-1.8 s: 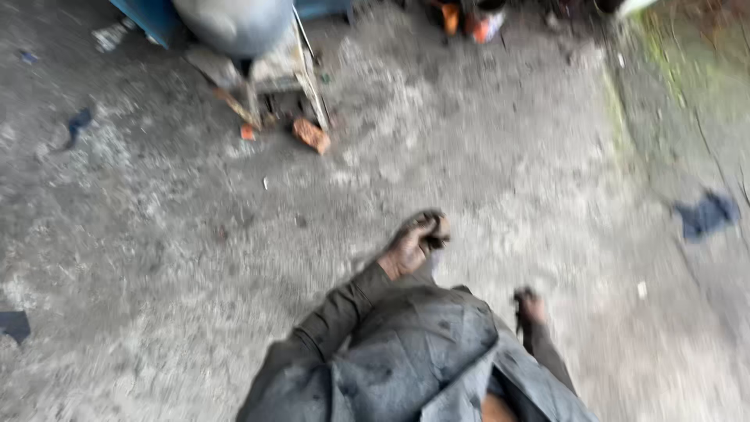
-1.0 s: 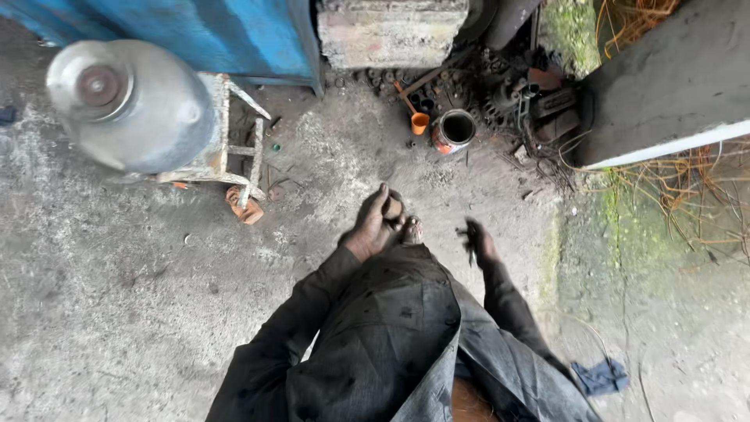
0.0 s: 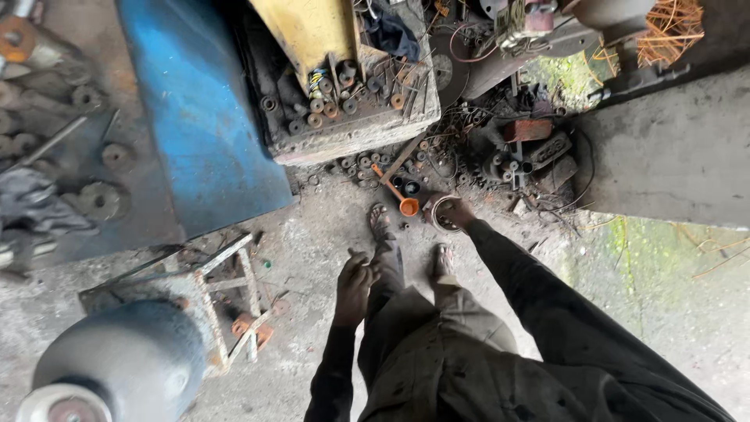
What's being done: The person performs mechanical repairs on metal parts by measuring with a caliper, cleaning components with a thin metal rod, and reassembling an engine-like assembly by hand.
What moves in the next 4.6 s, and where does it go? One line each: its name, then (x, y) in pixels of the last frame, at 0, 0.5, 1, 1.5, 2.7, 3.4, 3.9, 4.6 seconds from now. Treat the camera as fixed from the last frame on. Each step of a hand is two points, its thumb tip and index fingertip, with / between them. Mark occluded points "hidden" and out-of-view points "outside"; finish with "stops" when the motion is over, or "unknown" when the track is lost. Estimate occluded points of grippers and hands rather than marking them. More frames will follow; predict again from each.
micrometer: (368, 251) (413, 280) (423, 280) stops
left hand: (363, 267)/(368, 254) (409, 275)/(414, 267) (432, 287)/(435, 279) (431, 292)/(434, 282) (433, 299)/(437, 286) stops
right hand: (431, 210)/(434, 202) (432, 185)/(438, 184) (420, 132)/(424, 131) (410, 157)/(407, 161) (413, 207)/(420, 202) (415, 194)/(421, 191) (414, 195)/(416, 189) (414, 180)/(416, 183)

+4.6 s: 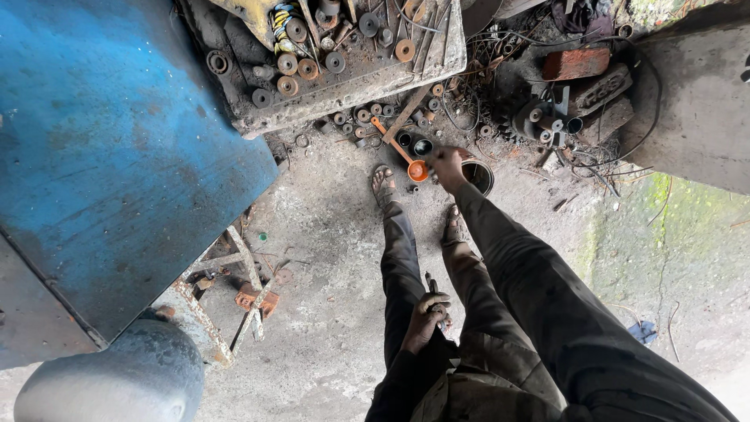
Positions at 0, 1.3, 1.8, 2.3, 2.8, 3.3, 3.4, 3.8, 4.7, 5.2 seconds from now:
rusty cylindrical metal bush: hidden hidden (407, 297) (497, 419) outside outside outside outside outside outside
micrometer: (432, 291) (418, 291) (446, 332) (501, 413) outside outside outside outside outside outside
thin bent metal rod: hidden hidden (460, 141) (585, 374) outside outside outside outside outside outside
left hand: (443, 314)/(447, 297) (431, 313)/(436, 298) (417, 302)/(416, 285) outside/(499, 368) outside outside outside outside outside outside
right hand: (423, 156)/(426, 159) (428, 68)/(430, 74) (466, 155)/(470, 156) (606, 407)/(608, 401) outside outside outside outside outside outside

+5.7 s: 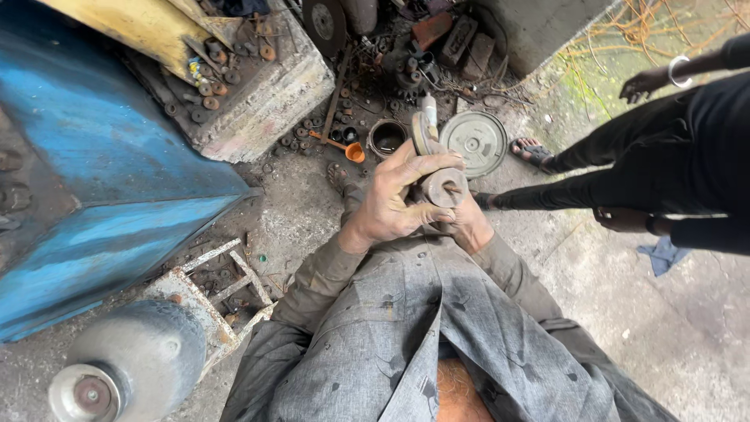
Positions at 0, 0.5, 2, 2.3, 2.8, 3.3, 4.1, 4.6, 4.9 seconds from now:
rusty cylindrical metal bush: (445, 188) (442, 189) (360, 106) (336, 124) (246, 150) (221, 162) (230, 170) (238, 152) (230, 106)
micrometer: (423, 131) (414, 127) hidden hidden hidden hidden (239, 159) (248, 141) (248, 93)
thin bent metal rod: (452, 190) hidden (391, 141) (360, 143) (281, 151) (236, 155) (249, 156) (261, 140) (261, 97)
thin bent metal rod: hidden hidden hidden hidden hidden hidden hidden (288, 54) (297, 67)
left hand: (450, 224)/(454, 162) (448, 222)/(442, 156) (331, 111)/(375, 100) (317, 131)/(340, 112) (225, 161)/(247, 154) (205, 177)/(220, 161) (211, 178)/(233, 168) (227, 163)/(248, 152) (206, 115)/(238, 115)
right hand: (431, 179)/(420, 154) (432, 179)/(427, 157) (412, 165)/(415, 161) (380, 152)/(374, 159) (309, 138)/(311, 135) (269, 111)/(272, 121) (287, 75)/(290, 75) (303, 72)/(306, 68) (314, 70)/(306, 53)

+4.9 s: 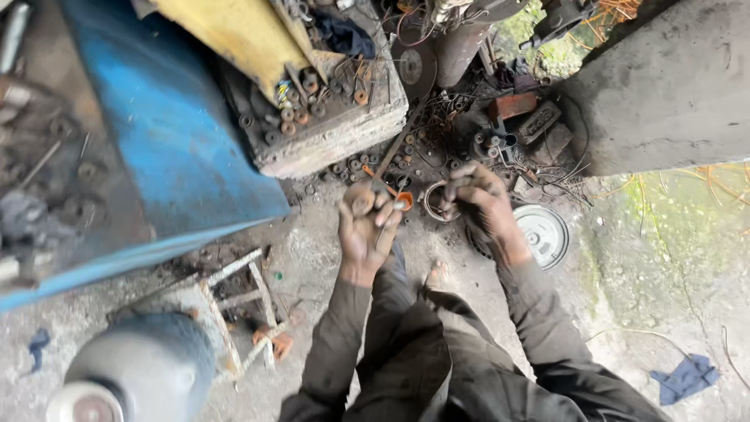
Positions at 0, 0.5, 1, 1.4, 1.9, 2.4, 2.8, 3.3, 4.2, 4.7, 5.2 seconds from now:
rusty cylindrical metal bush: (360, 200) (466, 266) (537, 319) (543, 316) (537, 349) (515, 331) (518, 324) (523, 325) (505, 342) (506, 328) (474, 287)
micrometer: (382, 193) (428, 221) (491, 260) (561, 302) (592, 330) (575, 315) (572, 316) (579, 316) (567, 322) (556, 309) hidden
thin bent metal rod: (395, 202) (504, 294) (558, 329) (565, 332) (602, 350) (584, 332) (578, 336) (585, 337) (577, 341) (563, 329) (498, 324)
thin bent metal rod: (421, 158) (533, 332) (573, 384) (569, 373) (530, 385) (505, 374) (485, 342) (487, 340) (474, 357) (497, 374) (471, 333)
left hand: (334, 205)/(364, 211) (426, 269)/(480, 257) (521, 341)/(543, 302) (520, 327)/(554, 285) (505, 333)/(569, 339) (491, 308)/(537, 331) (493, 298)/(543, 322) (499, 299)/(547, 324) (487, 313)/(519, 350) (482, 303)/(524, 325) (443, 276)/(486, 286)
right hand: (461, 196)/(458, 176) (548, 358)/(548, 345) (579, 393)/(590, 391) (564, 398)/(581, 383) (553, 412)/(564, 412) (538, 407)/(556, 400) (524, 389)/(535, 370) (536, 380)/(533, 369) (531, 382)/(519, 366) (549, 374)/(532, 360) (584, 372)/(578, 358)

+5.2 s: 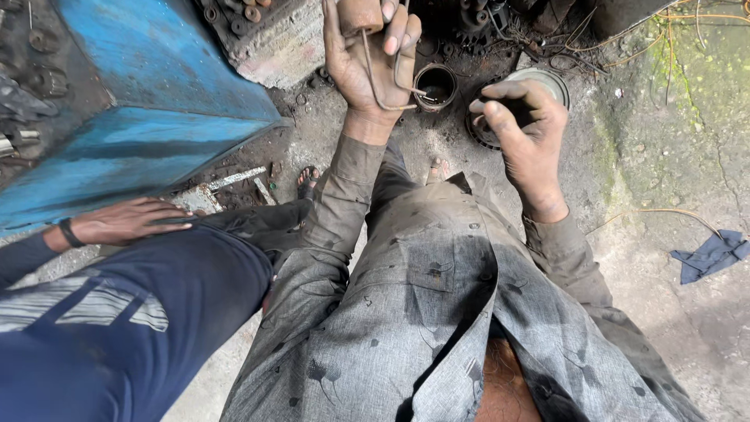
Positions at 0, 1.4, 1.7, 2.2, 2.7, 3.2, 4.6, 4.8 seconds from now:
rusty cylindrical metal bush: (360, 14) (469, 106) (470, 104) (476, 106) (480, 107) (480, 104) (419, 64) (415, 67)
micrometer: hidden (404, 48) (405, 45) (412, 46) (416, 45) (414, 43) hidden (445, 131)
thin bent metal rod: (398, 64) (404, 4) (403, 6) (409, 2) outside outside (495, 100) (524, 77)
thin bent metal rod: (373, 80) hidden hidden hidden hidden (487, 38) (550, 61) (624, 43)
left hand: (325, 5)/(369, 5) (483, 134)/(472, 72) (488, 130)/(472, 70) (492, 134)/(480, 73) (495, 136)/(488, 77) (499, 129)/(487, 71) (383, 64)/(426, 54) (380, 66)/(422, 52)
right hand: (492, 102)/(489, 93) (456, 105)/(452, 97) (446, 106)/(441, 83) (450, 107)/(446, 81) (454, 107)/(454, 80) (467, 103)/(470, 85) (532, 99)/(524, 95) (588, 87)/(577, 85)

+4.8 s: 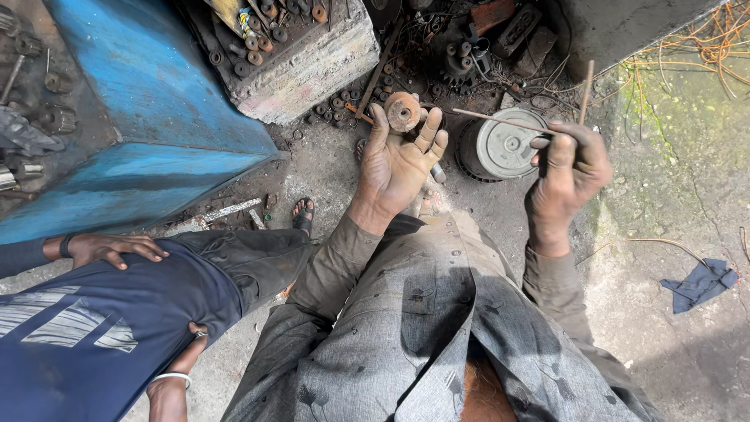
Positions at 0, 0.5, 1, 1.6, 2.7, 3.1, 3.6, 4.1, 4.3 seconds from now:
rusty cylindrical metal bush: (403, 111) (405, 115) (411, 124) (374, 85) hidden hidden hidden hidden hidden
micrometer: (432, 168) hidden hidden hidden (395, 184) (347, 175) (300, 167) (306, 141) (310, 130)
thin bent metal rod: (502, 121) (462, 134) (448, 159) (445, 151) (433, 124) hidden hidden hidden hidden
thin bent metal rod: (586, 94) (539, 107) (489, 146) (498, 143) hidden hidden hidden hidden hidden
left hand: (371, 111)/(410, 98) (376, 120)/(411, 105) (410, 138)/(419, 101) (358, 94)/(372, 55) (405, 187)/(405, 201) (357, 196)/(360, 204) (310, 170)/(312, 183) (312, 149)/(315, 162) (323, 140)/(332, 150)
right hand: (558, 130)/(549, 128) (519, 150)/(512, 141) (474, 185)/(472, 169) (486, 177)/(481, 162) (441, 132)/(438, 118) (373, 76)/(368, 69) (319, 10)/(313, 8) (317, 107)/(316, 114) (343, 130)/(340, 132)

